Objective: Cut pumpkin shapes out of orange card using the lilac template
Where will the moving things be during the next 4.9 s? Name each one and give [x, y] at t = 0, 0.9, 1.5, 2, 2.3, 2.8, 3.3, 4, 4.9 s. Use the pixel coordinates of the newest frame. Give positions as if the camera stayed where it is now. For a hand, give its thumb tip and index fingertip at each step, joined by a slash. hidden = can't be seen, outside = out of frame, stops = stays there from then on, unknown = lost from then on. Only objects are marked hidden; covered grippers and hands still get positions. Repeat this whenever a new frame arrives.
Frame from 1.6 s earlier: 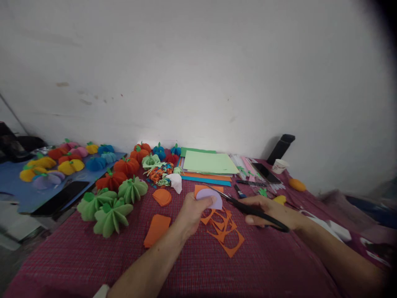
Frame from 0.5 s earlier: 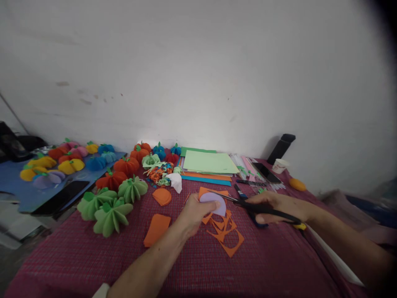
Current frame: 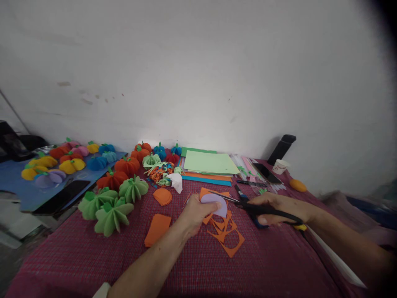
black-handled scissors: [256, 209] [256, 210] [250, 208] [248, 208] [248, 208] [248, 208] [252, 206] hidden [223, 199]
lilac template: [215, 203] [218, 207] [218, 208] [218, 208] [218, 207] [218, 209] [220, 211] [218, 210] [219, 214]
orange card pumpkin piece: [213, 195] [212, 197] [212, 198] [211, 198] [211, 198] [212, 199] [212, 200] [207, 202] [214, 207]
left hand: [222, 205]/[221, 204] [225, 211]/[224, 210] [225, 213]/[225, 210] [226, 211]/[225, 209] [226, 211]/[224, 209] [226, 212]/[225, 209] [225, 215]/[226, 212] [223, 216]/[225, 214] [223, 219]/[221, 220]
right hand: [262, 223]/[250, 219] [264, 224]/[249, 219] [255, 221]/[244, 219] [253, 221]/[240, 218] [252, 221]/[241, 219] [254, 222]/[241, 218] [258, 220]/[246, 215] unknown

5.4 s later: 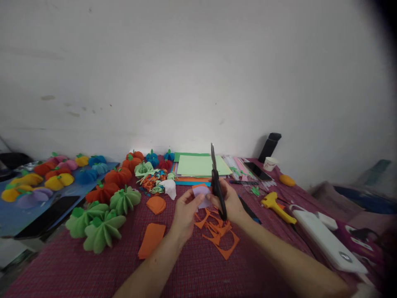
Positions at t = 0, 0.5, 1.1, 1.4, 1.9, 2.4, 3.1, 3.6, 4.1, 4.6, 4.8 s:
black-handled scissors: [216, 182] [211, 188] [219, 220] [216, 218] [216, 217] [220, 218] [231, 217] [230, 217] [229, 216] [235, 215] [239, 213]
lilac template: [202, 195] [197, 200] [196, 204] [196, 204] [197, 204] [198, 205] [201, 209] [203, 211] [203, 211] [205, 213] [207, 215]
orange card pumpkin piece: [199, 188] [194, 191] [194, 192] [193, 192] [194, 192] [194, 194] [197, 197] [199, 198] [200, 198] [202, 200] [204, 202]
left hand: [204, 195]/[204, 189] [200, 194]/[200, 193] [200, 196]/[198, 195] [200, 196]/[198, 196] [201, 196]/[199, 196] [202, 198]/[201, 198] [207, 202]/[205, 202] [209, 204]/[208, 204] [210, 205]/[209, 205] [212, 208]/[210, 208] [213, 209]/[212, 208]
right hand: [206, 198]/[209, 183] [200, 202]/[204, 188] [219, 234]/[214, 229] [216, 231]/[210, 224] [215, 229]/[214, 228] [220, 229]/[224, 234] [232, 229]/[227, 230] [231, 230]/[227, 231] [229, 227]/[228, 230] [237, 226]/[229, 225] [240, 225]/[231, 223]

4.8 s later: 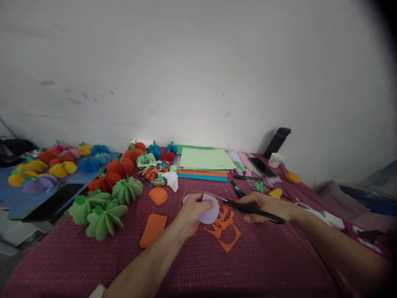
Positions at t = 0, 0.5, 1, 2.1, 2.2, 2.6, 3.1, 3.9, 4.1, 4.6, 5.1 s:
black-handled scissors: [244, 209] [247, 207] hidden [252, 213] stops
lilac template: [210, 209] [211, 210] [210, 209] [204, 192] [206, 191] [210, 192] [212, 191] [214, 188] stops
left hand: [217, 203]/[215, 202] [219, 205]/[216, 204] [218, 205]/[215, 205] [200, 185]/[202, 185] [200, 184]/[205, 185] [203, 185]/[205, 188] [211, 193]/[208, 193] [212, 195]/[211, 193] [211, 194]/[209, 193] [209, 192]/[207, 191] [211, 194]/[209, 193]

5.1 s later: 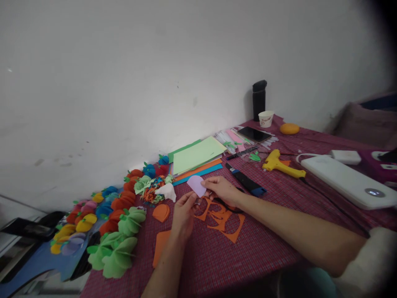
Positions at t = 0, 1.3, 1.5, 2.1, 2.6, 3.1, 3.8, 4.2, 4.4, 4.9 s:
lilac template: [197, 185] [196, 186] [196, 186] [195, 191] [198, 190] [204, 178] [202, 188] [202, 190] stops
orange card pumpkin piece: hidden hidden hidden hidden [186, 190] [183, 188] [161, 211] stops
left hand: [197, 195]/[198, 193] [195, 194]/[196, 194] [196, 195]/[196, 193] [196, 194]/[197, 193] [190, 193]/[189, 198] [180, 191]/[180, 194] [154, 210]/[157, 218] [155, 211]/[154, 213] [159, 223]/[157, 219] [167, 250]/[159, 238]
right hand: [201, 184]/[203, 189] [201, 184]/[202, 190] [201, 184]/[202, 189] [200, 189]/[201, 193] [199, 196]/[201, 197] [204, 181]/[207, 182] [203, 186]/[207, 189] [204, 188]/[206, 191] [203, 189]/[205, 192] [202, 192]/[205, 195]

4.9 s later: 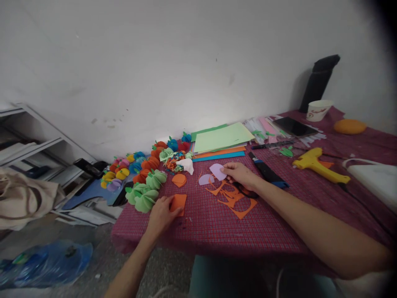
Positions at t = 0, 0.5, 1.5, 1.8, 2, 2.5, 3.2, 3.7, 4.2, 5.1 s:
orange card rectangle: [179, 204] [179, 203] [179, 202] [178, 201] [178, 204] [185, 185] [214, 165] [213, 167] stops
left hand: [180, 207]/[175, 197] [179, 206]/[174, 199] [180, 208]/[176, 206] [179, 207]/[174, 194] [177, 207]/[174, 201] [182, 188]/[182, 188] [212, 173]/[217, 173] [212, 175]/[216, 181] stops

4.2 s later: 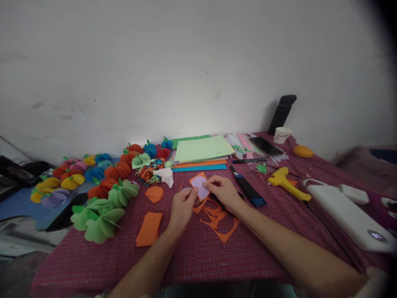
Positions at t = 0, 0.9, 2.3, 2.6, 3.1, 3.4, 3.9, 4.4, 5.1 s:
lilac template: [200, 187] [199, 188] [198, 187] [198, 187] [198, 188] [201, 190] [205, 197] [206, 200] [198, 191]
orange card rectangle: [199, 184] [199, 185] [198, 185] [198, 185] [199, 185] [202, 187] [206, 193] [206, 196] [198, 187]
left hand: [198, 190]/[200, 200] [197, 190]/[199, 200] [195, 188]/[196, 200] [196, 189]/[198, 199] [195, 190]/[198, 200] [198, 191]/[201, 200] [205, 196]/[206, 196] [205, 200]/[206, 199] [196, 190]/[198, 192]
right hand: [204, 184]/[207, 188] [204, 184]/[206, 188] [204, 183]/[205, 187] [204, 183]/[206, 187] [203, 186]/[208, 184] [202, 189]/[203, 179] [204, 195]/[203, 184] [204, 198]/[201, 188] [201, 199]/[204, 202]

